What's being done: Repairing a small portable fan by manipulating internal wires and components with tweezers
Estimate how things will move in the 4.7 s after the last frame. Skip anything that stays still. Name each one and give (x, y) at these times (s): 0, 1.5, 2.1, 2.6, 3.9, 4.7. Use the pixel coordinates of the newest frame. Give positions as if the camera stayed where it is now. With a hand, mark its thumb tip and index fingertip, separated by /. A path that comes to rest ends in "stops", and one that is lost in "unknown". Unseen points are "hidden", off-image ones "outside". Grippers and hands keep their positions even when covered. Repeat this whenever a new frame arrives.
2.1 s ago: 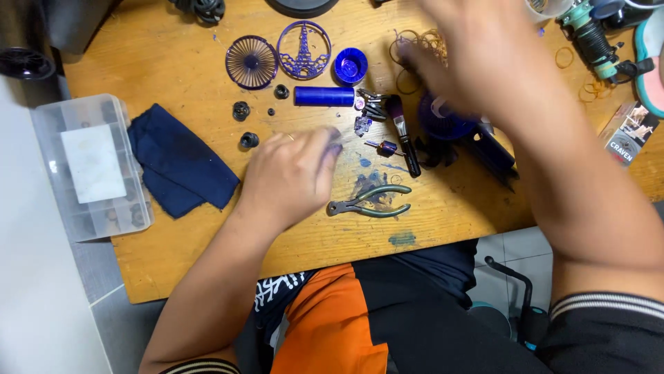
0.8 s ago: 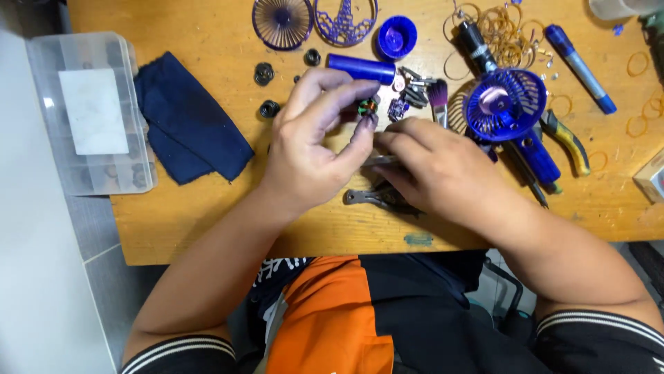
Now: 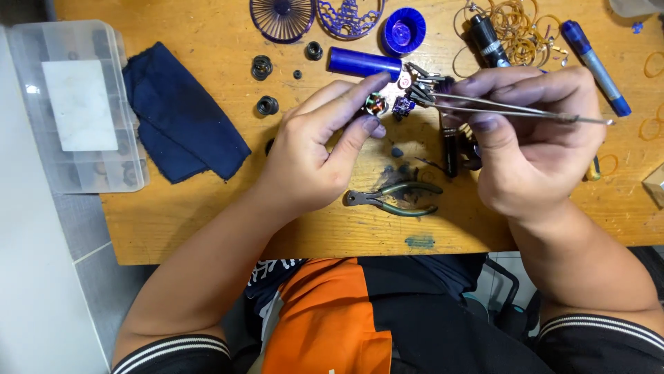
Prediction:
small motor rotor with copper and green windings: (376, 105) (393, 117) (398, 128) (399, 132) (385, 132) (384, 129)
long metal tweezers: (519, 110) (501, 131) (514, 147) (505, 168) (548, 146) (520, 155)
left hand: (370, 118)/(385, 75) (381, 127)/(403, 98) (384, 137)/(413, 111) (382, 139)/(414, 114) (394, 142)/(400, 112) (388, 149)/(380, 85)
right hand: (488, 115)/(511, 98) (462, 131)/(485, 124) (470, 139)/(500, 135) (461, 159)/(483, 158) (512, 140)/(545, 129) (483, 150)/(519, 139)

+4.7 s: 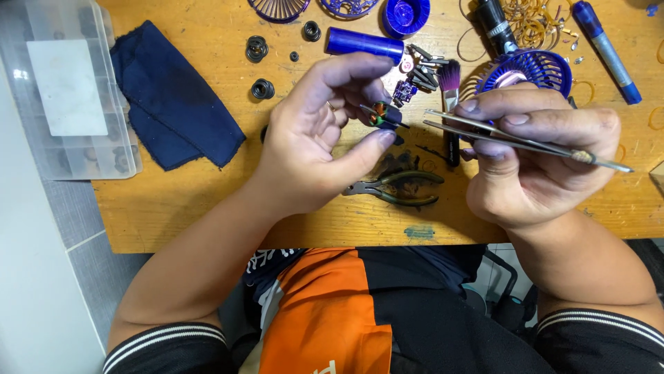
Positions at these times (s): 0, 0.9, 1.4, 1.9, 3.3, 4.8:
small motor rotor with copper and green windings: (385, 115) (390, 137) (394, 136) (399, 135) (399, 139) hidden
long metal tweezers: (527, 143) (487, 174) (472, 174) (481, 165) (454, 190) (500, 157)
left hand: (389, 136)/(381, 68) (373, 112)/(403, 108) (381, 128)/(397, 119) (385, 126)/(405, 116) (387, 126)/(405, 117) (388, 125)/(414, 120)
right hand: (489, 138)/(527, 127) (449, 170)/(478, 157) (439, 171)/(463, 155) (443, 160)/(460, 148) (422, 173)/(448, 166) (458, 141)/(476, 134)

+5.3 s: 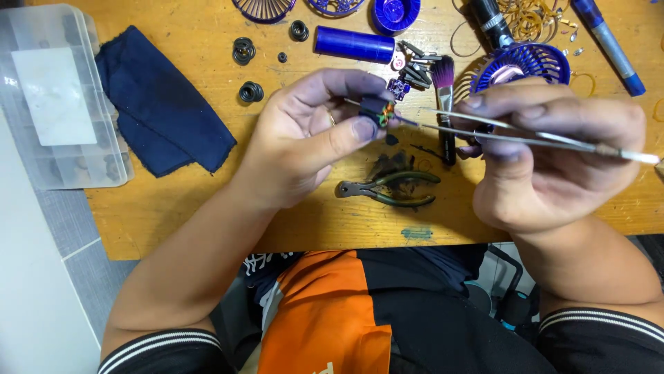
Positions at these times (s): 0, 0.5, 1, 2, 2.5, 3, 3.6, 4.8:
small motor rotor with copper and green windings: (378, 110) (387, 143) (368, 116) (393, 141) (400, 143) (385, 133) (350, 137) hidden
long metal tweezers: (534, 138) (514, 176) (524, 170) (478, 179) (451, 161) (458, 128) hidden (474, 128)
left hand: (370, 130)/(378, 85) (373, 151)/(393, 119) (354, 127)/(375, 103) (380, 143)/(400, 120) (386, 148)/(403, 118) (380, 149)/(402, 127) (388, 134)/(391, 137) (374, 132)/(382, 130)
right hand: (504, 135)/(544, 117) (470, 170)/(500, 158) (484, 164)/(516, 147) (417, 147)/(414, 134) (425, 157)/(429, 150) (435, 134)/(436, 134) (438, 118)/(430, 114) (484, 141)/(455, 112)

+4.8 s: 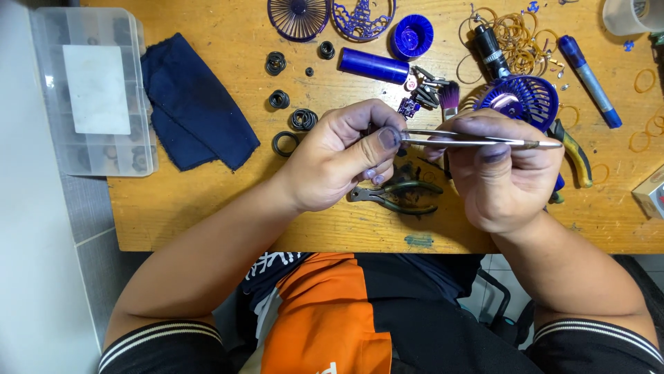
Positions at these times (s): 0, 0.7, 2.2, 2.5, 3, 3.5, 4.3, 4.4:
long metal tweezers: (480, 140) (491, 151) (461, 163) (489, 124) (502, 108) (505, 130) (502, 143) (502, 143)
left hand: (394, 139)/(401, 137) (405, 150)/(413, 145) (390, 136)/(399, 129) (386, 130)/(391, 128) (377, 131)/(398, 128) (399, 149)/(409, 153) stops
right hand: (490, 151)/(464, 126) (496, 151)/(468, 139) (452, 159)/(438, 141) (485, 124)/(463, 109) (483, 112)/(465, 107) (499, 139)/(481, 124) (488, 149)/(473, 139) (486, 151)/(471, 139)

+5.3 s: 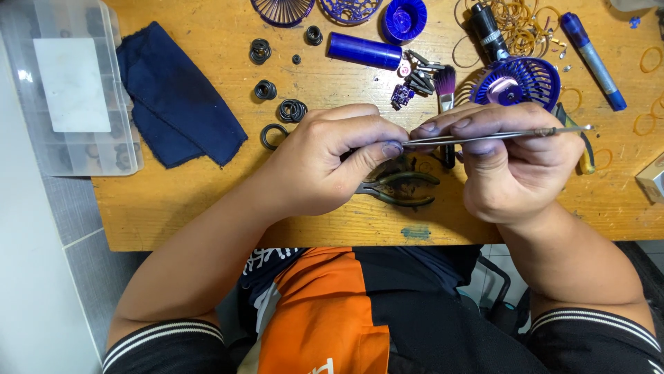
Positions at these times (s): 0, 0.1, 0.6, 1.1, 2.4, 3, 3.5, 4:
small motor rotor with copper and green windings: hidden hidden (354, 145) (353, 149) (360, 141) (343, 135) (344, 131) (337, 139)
long metal tweezers: (498, 136) (500, 139) (499, 167) (486, 181) (487, 161) (423, 137) (433, 130) (420, 135)
left hand: (394, 146)/(406, 145) (395, 147)/(407, 148) (390, 149)/(402, 169) (391, 153)/(402, 171) (396, 143)/(403, 152) (383, 139)/(390, 149) (383, 131)/(390, 144) (381, 140)/(384, 158)
right hand: (477, 137)/(461, 131) (481, 137)/(467, 133) (471, 172)/(462, 154) (452, 178)/(446, 164) (475, 156)/(464, 145) (429, 148)/(434, 120) (431, 129)/(433, 114) (427, 136)/(424, 121)

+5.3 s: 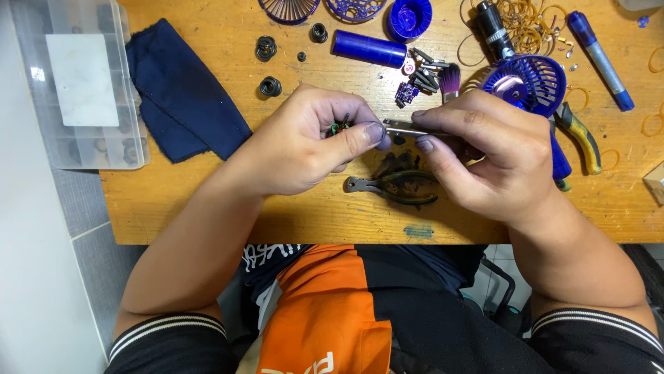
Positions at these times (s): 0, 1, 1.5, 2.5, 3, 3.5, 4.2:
long metal tweezers: (420, 130) (418, 121) (417, 121) (413, 120) (416, 114) (411, 116) (411, 116)
left hand: (380, 132)/(385, 150) (387, 129)/(390, 130) (363, 129)/(366, 142) (383, 119)/(377, 126) (389, 123)/(386, 122) (397, 127)/(396, 121) (395, 132)/(391, 124)
right hand: (422, 134)/(418, 119) (431, 133)/(440, 117) (423, 144)/(427, 151) (432, 121)/(441, 132) (425, 122)/(426, 103) (425, 130)/(437, 128) (432, 132)/(437, 143)

